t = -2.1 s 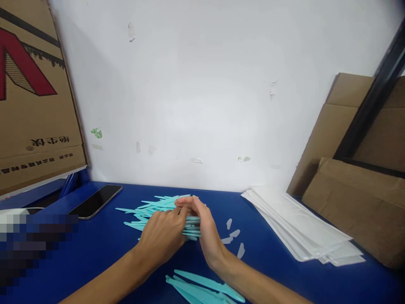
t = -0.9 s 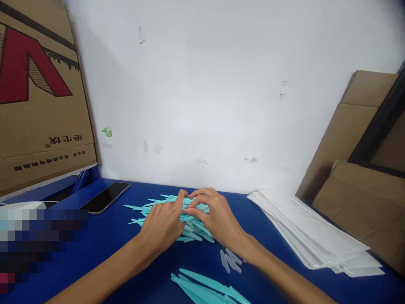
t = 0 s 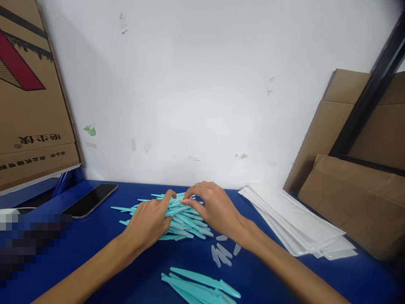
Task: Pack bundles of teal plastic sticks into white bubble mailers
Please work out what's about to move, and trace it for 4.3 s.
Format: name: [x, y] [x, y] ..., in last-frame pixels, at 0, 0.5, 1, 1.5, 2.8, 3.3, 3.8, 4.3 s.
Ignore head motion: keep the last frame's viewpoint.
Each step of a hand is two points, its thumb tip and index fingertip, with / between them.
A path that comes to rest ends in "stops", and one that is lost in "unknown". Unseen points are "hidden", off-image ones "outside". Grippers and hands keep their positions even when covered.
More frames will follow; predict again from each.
bundle of teal plastic sticks: [171, 211] [174, 220] [175, 220] [178, 222] [186, 235] [176, 217] [186, 229] [166, 203]
clear plastic cap: hidden hidden hidden hidden hidden hidden [201, 232] [249, 191]
left hand: [163, 213]/[173, 200] [169, 227]/[177, 225] [173, 224]/[171, 222] [174, 229]/[175, 224] [184, 239]/[169, 253] [182, 220]/[178, 223] [195, 230]/[190, 245] [174, 207]/[175, 211]
right hand: [184, 199]/[183, 203] [177, 207]/[169, 198] [191, 234]/[178, 221] [187, 228]/[188, 228] [220, 215]/[219, 230] [229, 215]/[224, 213] [202, 229]/[200, 234] [246, 186]/[243, 187]

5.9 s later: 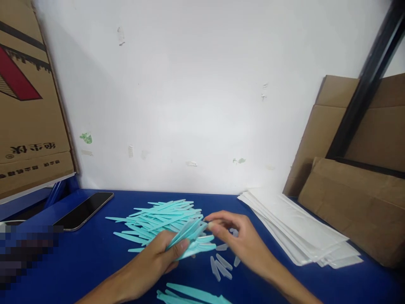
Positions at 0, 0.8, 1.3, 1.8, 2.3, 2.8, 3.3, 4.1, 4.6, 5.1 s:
bundle of teal plastic sticks: [184, 237] [177, 228] [186, 250] [192, 257] [187, 257] [182, 243] [182, 241] [197, 272] [185, 256] [191, 284]
clear plastic cap: [205, 225] [219, 224] hidden hidden hidden hidden hidden hidden hidden hidden
clear plastic cap: hidden hidden hidden hidden [208, 245] [235, 206] [219, 219] hidden hidden hidden
left hand: [191, 238]/[181, 258] [181, 228]/[174, 246] [191, 247]/[187, 264] [199, 255]/[203, 258] [200, 257]/[191, 280] [189, 238]/[176, 260] [187, 234]/[190, 256] [198, 263]/[186, 289] [192, 262]/[187, 242] [198, 290]/[191, 287]
right hand: [212, 222]/[208, 225] [220, 223]/[218, 222] [207, 239]/[199, 228] [206, 241]/[201, 255] [205, 246]/[201, 247] [235, 204]/[231, 205] [223, 218]/[218, 219] [198, 259]/[193, 260] [240, 201]/[236, 206] [244, 212]/[243, 212]

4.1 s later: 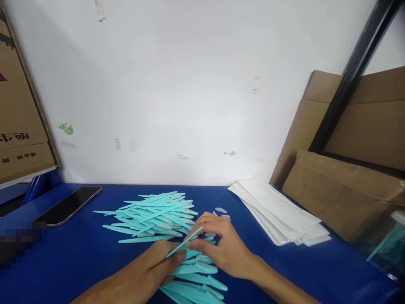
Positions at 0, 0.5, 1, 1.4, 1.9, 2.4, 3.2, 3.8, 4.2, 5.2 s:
bundle of teal plastic sticks: [187, 258] [175, 244] [181, 268] [188, 276] [184, 292] [183, 285] [168, 283] [148, 277] stops
small pile of teal plastic sticks: [193, 292] [193, 292] [193, 292] [195, 297] [194, 303] [184, 297] [169, 296] [148, 298] stops
clear plastic cap: hidden [226, 196] hidden hidden hidden hidden [237, 213] stops
left hand: [188, 249]/[176, 273] [182, 248]/[178, 231] [188, 273]/[182, 271] [185, 294]/[192, 256] outside/[196, 271] outside/[191, 261] unknown
right hand: [187, 245]/[183, 247] [229, 192]/[226, 196] [233, 202]/[232, 202] [232, 201]/[230, 204] [230, 202]/[228, 204] [234, 195]/[219, 196] [187, 249]/[178, 251] [201, 217]/[192, 223] [193, 228]/[187, 234] [194, 225]/[189, 209]

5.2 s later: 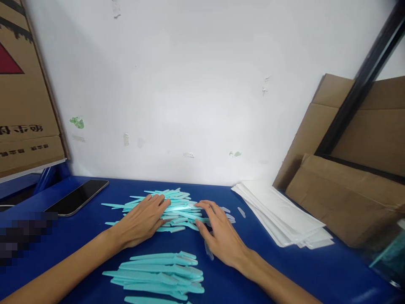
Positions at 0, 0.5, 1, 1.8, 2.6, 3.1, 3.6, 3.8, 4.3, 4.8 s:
bundle of teal plastic sticks: [171, 209] [169, 207] [166, 201] [183, 222] [174, 223] [176, 222] [177, 218] [167, 209] [173, 217] [176, 219]
clear plastic cap: hidden hidden hidden hidden hidden hidden [206, 210] [228, 192] [218, 202] hidden
left hand: [169, 216]/[169, 211] [164, 210]/[167, 208] [152, 204]/[161, 203] [173, 232]/[178, 221] [159, 225]/[166, 225] [161, 225]/[171, 220] [161, 225]/[167, 221] [153, 218]/[160, 215] [159, 226]/[167, 219] [160, 228]/[172, 218]
right hand: [200, 222]/[195, 207] [201, 221]/[196, 205] [203, 217]/[200, 201] [216, 205]/[197, 202] [172, 242]/[171, 212] [191, 229]/[180, 213] [213, 210]/[198, 200] [227, 195]/[220, 192] [217, 206]/[213, 201] [191, 221]/[185, 217]

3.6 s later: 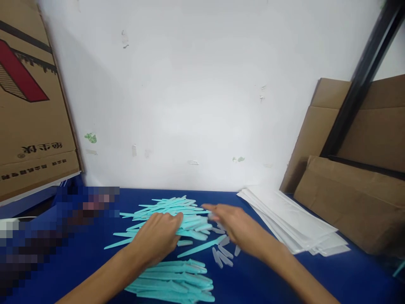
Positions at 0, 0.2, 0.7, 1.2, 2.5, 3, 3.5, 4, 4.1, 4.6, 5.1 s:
bundle of teal plastic sticks: [184, 225] [175, 216] [180, 224] [183, 226] [191, 220] [176, 209] [187, 224] [177, 211] [179, 214] [187, 227] [182, 223]
clear plastic cap: [212, 216] [233, 198] [223, 208] hidden hidden hidden hidden hidden hidden hidden hidden
clear plastic cap: hidden hidden hidden hidden hidden hidden [207, 219] [237, 198] [234, 202] hidden hidden
left hand: [169, 232]/[175, 228] [162, 225]/[168, 222] [168, 234]/[175, 226] [169, 235]/[179, 225] [176, 231]/[186, 228] [185, 210]/[186, 219] [200, 229]/[197, 238] [188, 217]/[184, 227] [190, 219]/[187, 231] [198, 233]/[193, 243] [193, 228]/[187, 241]
right hand: [219, 216]/[203, 207] [232, 201]/[225, 197] [223, 212]/[219, 207] [198, 227]/[192, 223] [215, 203]/[213, 214] [225, 215]/[223, 213] [206, 221]/[203, 223] [237, 191]/[238, 202] [231, 200]/[239, 216] [212, 223]/[209, 229] [230, 216]/[228, 211]

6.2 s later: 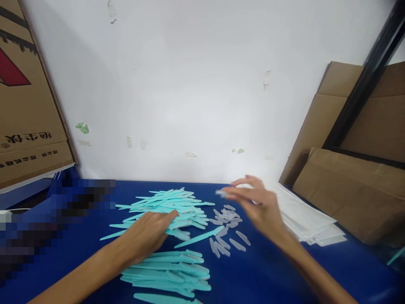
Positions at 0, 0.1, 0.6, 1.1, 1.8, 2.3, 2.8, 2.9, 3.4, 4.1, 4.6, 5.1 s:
bundle of teal plastic sticks: [176, 222] [173, 214] [179, 220] [183, 226] [189, 233] [174, 210] [178, 211] [180, 212] [186, 223] [186, 225] [181, 224] [185, 246]
clear plastic cap: [221, 193] [238, 183] [223, 210] hidden hidden hidden hidden hidden hidden hidden hidden hidden
clear plastic cap: hidden hidden hidden hidden [197, 226] [225, 188] hidden hidden hidden hidden hidden hidden
clear plastic cap: hidden hidden hidden hidden hidden hidden hidden hidden [202, 217] [203, 219] [236, 182] [225, 216]
left hand: [161, 230]/[178, 219] [158, 224]/[172, 215] [163, 230]/[178, 218] [172, 236]/[183, 220] [177, 242]/[192, 223] [169, 217]/[173, 206] unknown
right hand: [230, 198]/[222, 195] [237, 187]/[232, 183] [223, 210]/[223, 212] [208, 229]/[197, 216] [210, 228]/[197, 225] [233, 198]/[225, 190] [230, 202]/[224, 195] [225, 202]/[218, 193] [206, 219]/[202, 214] [203, 219]/[203, 217] [240, 182]/[236, 182] [223, 216]/[221, 215]

